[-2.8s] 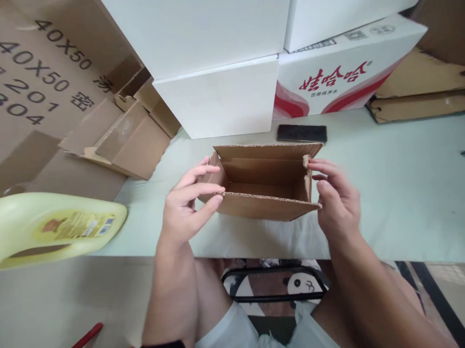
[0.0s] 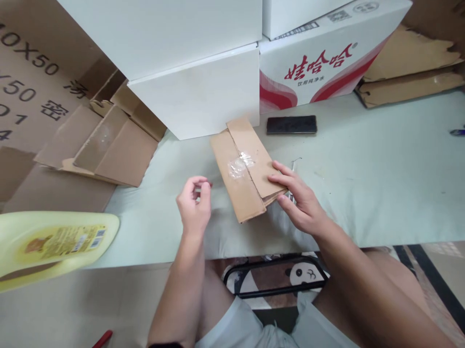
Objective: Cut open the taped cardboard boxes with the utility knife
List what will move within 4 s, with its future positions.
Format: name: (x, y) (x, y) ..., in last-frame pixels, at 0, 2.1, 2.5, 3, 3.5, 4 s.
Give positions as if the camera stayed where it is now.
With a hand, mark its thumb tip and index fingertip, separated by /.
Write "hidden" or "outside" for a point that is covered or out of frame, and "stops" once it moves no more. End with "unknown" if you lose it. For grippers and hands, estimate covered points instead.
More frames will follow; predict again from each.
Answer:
small brown cardboard box: (247, 169) (264, 176) (262, 175) (260, 175) (261, 175) (266, 175)
white utility knife: (291, 195) (313, 186) (299, 184) (290, 191) (290, 188) (297, 191)
left hand: (208, 181)/(211, 184) (274, 237)/(264, 189) (274, 234)/(265, 188) (276, 234)/(266, 189) (276, 233)/(267, 190) (278, 233)/(270, 192)
right hand: (274, 197)/(264, 179) (311, 196)/(314, 200) (300, 205)/(306, 185) (290, 215)/(296, 193) (289, 213)/(295, 190) (294, 213)/(300, 189)

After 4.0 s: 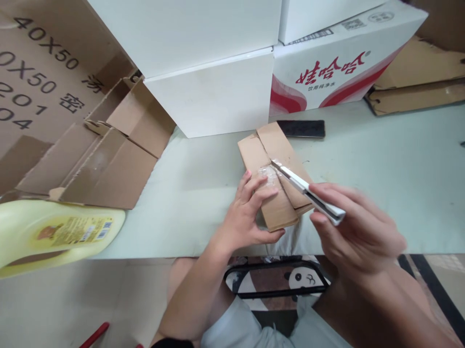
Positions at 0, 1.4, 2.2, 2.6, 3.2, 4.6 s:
white utility knife: (307, 191) (305, 190) (306, 191) (304, 192) (325, 199) hidden
right hand: (303, 213)/(312, 189) (304, 207)/(314, 187) (304, 208)/(314, 188) (304, 205)/(312, 187) (317, 206)/(323, 188) unknown

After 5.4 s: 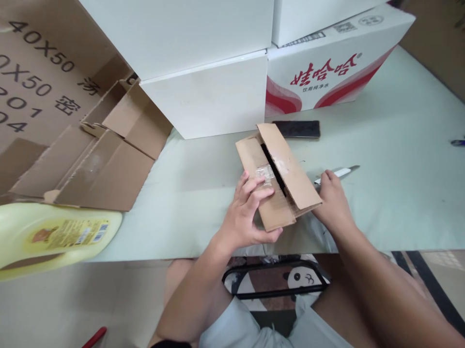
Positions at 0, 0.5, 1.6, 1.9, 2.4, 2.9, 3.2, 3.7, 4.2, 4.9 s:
small brown cardboard box: (277, 177) (276, 177) (280, 171) (279, 166) (268, 170) (307, 177) (336, 185) (317, 180) (306, 178) (291, 175)
white utility knife: (336, 175) (343, 189) stops
left hand: (282, 231)/(274, 193) (282, 232)/(273, 193) (272, 221)/(251, 192) (251, 206)/(232, 184) (249, 202)/(234, 184) (268, 221)/(264, 200) (282, 234)/(270, 205) (257, 204)/(264, 190) unknown
right hand: (303, 185)/(312, 178) (312, 206)/(309, 176) (306, 198)/(308, 184) (306, 198)/(307, 185) (333, 204)/(329, 185) (298, 240)/(283, 225) (324, 263)/(311, 214) (280, 296)/(264, 248) (270, 234)/(267, 203) (274, 235)/(273, 211)

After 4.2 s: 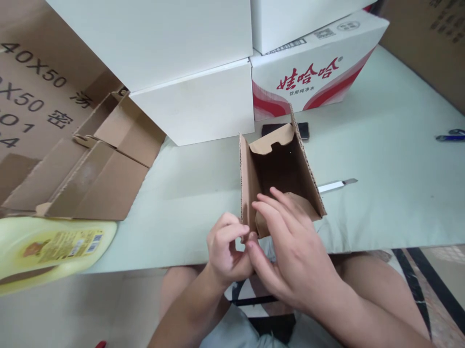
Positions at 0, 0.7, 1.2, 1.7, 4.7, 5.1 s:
small brown cardboard box: (288, 182) (273, 180) (237, 213) (239, 194) (253, 168) (257, 163)
right hand: (253, 240)/(249, 209) (256, 240)/(256, 216) (337, 307)/(277, 272) (335, 222)/(304, 224) (288, 194)/(288, 167) (292, 180)/(286, 167)

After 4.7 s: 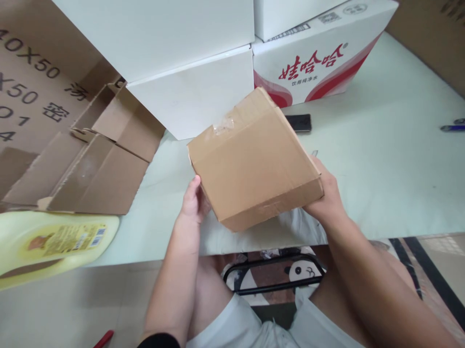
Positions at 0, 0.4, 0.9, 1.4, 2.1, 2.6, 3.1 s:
small brown cardboard box: (254, 159) (259, 154) (249, 154) (264, 152) (271, 156) (265, 149) (256, 135)
left hand: (199, 175)/(213, 174) (188, 171)/(204, 168) (229, 186)/(213, 168) (219, 183)/(210, 168) (230, 197)/(232, 180) (197, 172)/(202, 171) (200, 174)/(194, 169)
right hand: (290, 185)/(290, 158) (295, 170)/(289, 158) (285, 176)/(276, 174) (293, 168)/(289, 159) (303, 165)/(303, 164) (303, 171)/(309, 159) (306, 165)/(308, 155)

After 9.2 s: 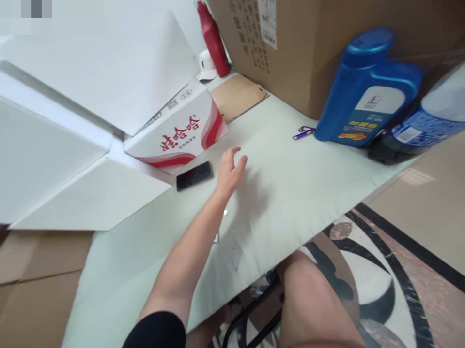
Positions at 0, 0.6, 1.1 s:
left hand: (247, 156)/(246, 149) (227, 237)/(229, 236) (102, 314)/(105, 314)

